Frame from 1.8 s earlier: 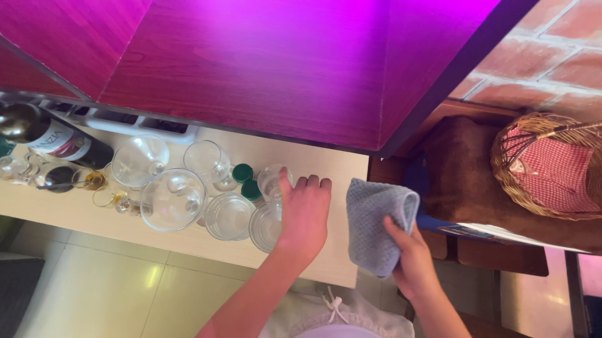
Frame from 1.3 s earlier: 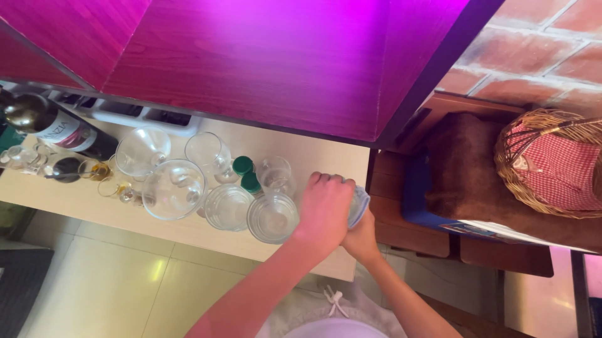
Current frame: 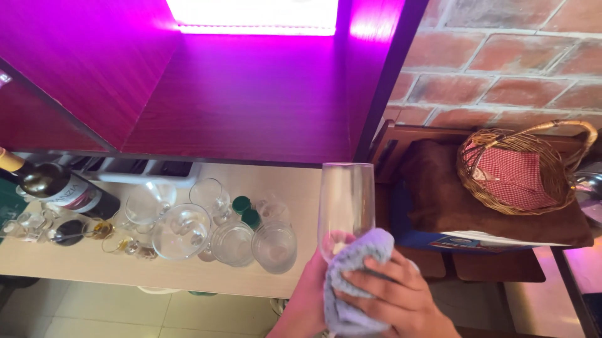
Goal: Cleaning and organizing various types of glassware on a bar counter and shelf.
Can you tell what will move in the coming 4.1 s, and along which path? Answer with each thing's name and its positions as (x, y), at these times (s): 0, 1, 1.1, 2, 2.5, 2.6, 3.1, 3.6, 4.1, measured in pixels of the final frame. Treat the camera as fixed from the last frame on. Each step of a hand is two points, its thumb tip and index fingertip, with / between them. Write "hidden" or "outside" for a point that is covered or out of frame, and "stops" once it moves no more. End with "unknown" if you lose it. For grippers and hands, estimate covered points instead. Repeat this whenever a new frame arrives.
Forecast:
light blue cleaning cloth: (357, 277) (379, 243) (379, 259) (371, 247) (353, 300) (348, 300) (300, 292) (327, 228) (337, 157)
tall clear stemmed glass: (346, 221) (369, 263) (371, 266) (348, 226) (305, 227) (311, 233) (283, 198) (304, 155) (296, 81)
left hand: (350, 263)/(352, 237) (371, 327)/(376, 296) (367, 335)/(377, 303) (365, 286)/(362, 261) (346, 267)/(331, 252) (337, 267)/(326, 253) (274, 253)/(282, 239) (294, 192)/(301, 181) (294, 116)/(297, 106)
right hand: (357, 309)/(345, 289) (405, 257)/(372, 224) (408, 259)/(355, 213) (369, 286)/(373, 235) (371, 293)/(351, 265) (361, 287)/(342, 258) (297, 267)/(303, 246) (314, 221)/(330, 191) (334, 150)/(351, 129)

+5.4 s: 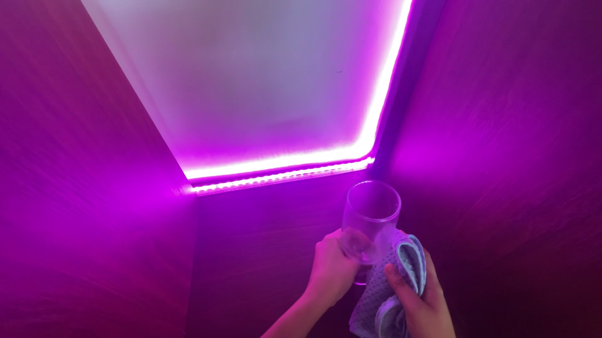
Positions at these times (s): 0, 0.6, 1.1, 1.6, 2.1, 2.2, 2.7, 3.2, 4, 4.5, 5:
light blue cleaning cloth: (390, 284) (382, 271) (384, 262) (380, 260) (380, 257) (380, 256) (382, 251) (389, 269) outside outside outside
tall clear stemmed glass: (370, 228) (373, 214) (384, 196) (384, 184) (382, 184) (382, 183) (383, 183) (384, 185) (363, 206) stops
left hand: (365, 247)/(368, 244) (363, 230)/(362, 223) (374, 213)/(369, 204) (377, 206)/(367, 195) (375, 217)/(363, 195) (375, 216)/(363, 196) (374, 217)/(362, 198) (369, 228)/(340, 190) outside outside outside
right hand: (390, 267)/(403, 239) (385, 252)/(399, 226) (386, 241)/(401, 221) (385, 240)/(400, 221) (386, 239)/(400, 221) (386, 240)/(401, 220) (385, 240)/(401, 218) (396, 253)/(411, 230) outside outside outside

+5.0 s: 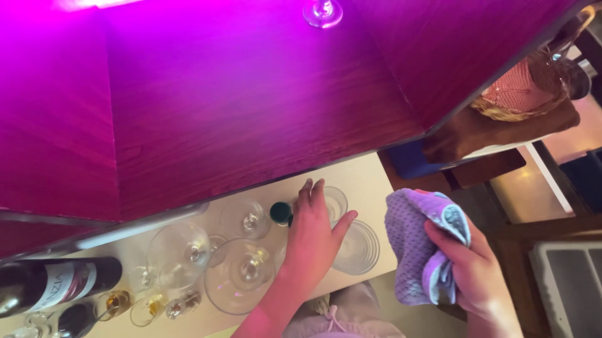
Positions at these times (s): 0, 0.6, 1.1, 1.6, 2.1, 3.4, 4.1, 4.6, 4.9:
light blue cleaning cloth: (425, 244) (408, 217) (407, 209) (425, 218) (443, 226) (457, 246) (594, 327) (568, 328) (521, 313)
tall clear stemmed glass: (330, 204) (330, 204) (335, 200) (370, 208) (408, 225) (397, 224) (506, 298) (446, 284) (422, 264)
left hand: (353, 213)/(318, 179) (361, 206)/(325, 182) (357, 205)/(333, 181) (395, 215)/(373, 192) (436, 232)/(399, 203) (422, 247)/(390, 224) outside/(496, 290) outside/(477, 303) (416, 332)/(430, 271)
right hand: (432, 226)/(422, 197) (407, 201)/(394, 178) (403, 195)/(390, 177) (417, 207)/(403, 187) (433, 214)/(415, 194) (453, 235)/(441, 213) outside outside outside

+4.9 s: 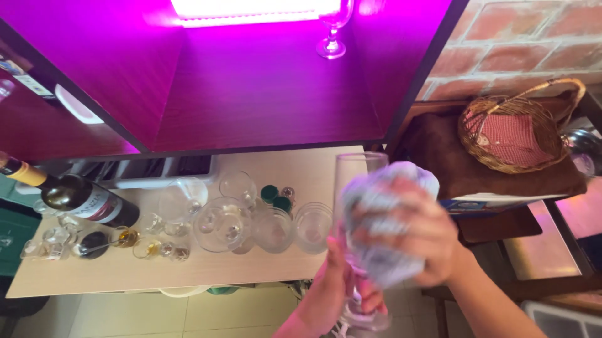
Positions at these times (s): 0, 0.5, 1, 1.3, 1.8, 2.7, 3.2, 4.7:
light blue cleaning cloth: (388, 218) (398, 195) (388, 178) (367, 215) (380, 211) (398, 177) (367, 225) (405, 195)
tall clear stemmed glass: (360, 225) (377, 219) (355, 194) (337, 185) (350, 189) (364, 186) (305, 165) (363, 136)
left hand: (326, 243)/(361, 224) (348, 243)/(358, 212) (389, 270)/(342, 205) (374, 273)/(361, 218) (379, 297)/(375, 248) (376, 250)/(357, 221) (342, 235)/(345, 189) (384, 202)/(382, 167)
right hand: (387, 261)/(367, 233) (383, 220)/(381, 183) (362, 207)/(398, 154) (355, 282)/(337, 256) (371, 275)/(354, 245) (361, 211)/(390, 171) (351, 271)/(357, 225) (390, 219)/(357, 170)

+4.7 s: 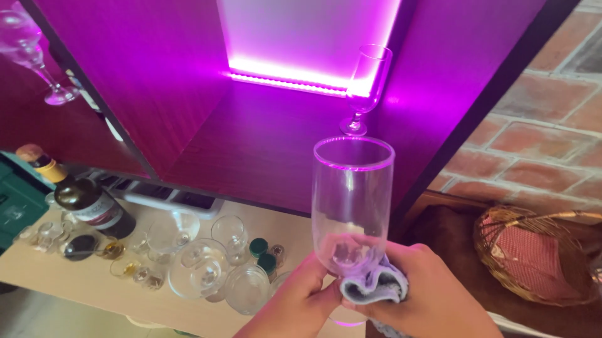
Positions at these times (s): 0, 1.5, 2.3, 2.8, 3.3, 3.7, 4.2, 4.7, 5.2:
light blue cleaning cloth: (376, 286) (287, 188) (303, 145) (293, 132) (294, 129) (303, 138) (332, 149) (331, 151) (305, 189)
tall clear stemmed glass: (366, 88) (366, 88) (366, 88) (366, 88) (366, 88) (366, 88) (359, 87) (358, 83) (321, 149)
tall clear stemmed glass: (351, 214) (311, 169) (328, 129) (330, 104) (331, 110) (331, 111) (322, 116) stops
left hand: (352, 287)/(361, 250) (278, 170)/(289, 159) (307, 127)/(311, 123) (308, 110)/(310, 98) (308, 112)/(312, 104) (307, 118)/(307, 102) (311, 141)/(322, 131) (314, 149)/(323, 132) (282, 180)/(293, 165)
right hand: (354, 307)/(337, 244) (280, 178)/(293, 155) (296, 134)/(306, 121) (285, 115)/(302, 97) (286, 120)/(302, 102) (296, 132)/(320, 116) (327, 139)/(354, 123) (324, 138)/(347, 125) (296, 186)/(309, 166)

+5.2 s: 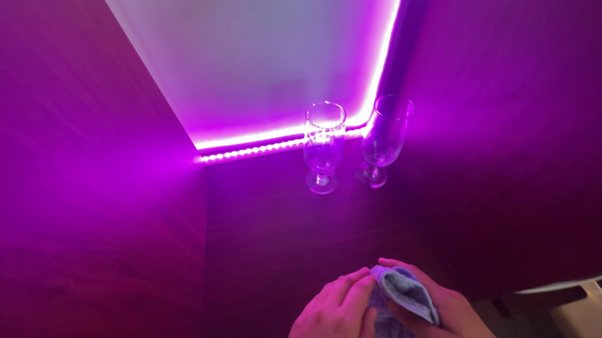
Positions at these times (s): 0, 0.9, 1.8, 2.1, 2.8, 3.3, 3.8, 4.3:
light blue cleaning cloth: (402, 300) outside outside outside outside outside outside outside
left hand: (370, 307)/(368, 275) outside outside outside outside outside outside outside
right hand: (389, 303)/(380, 259) outside outside outside outside outside outside outside

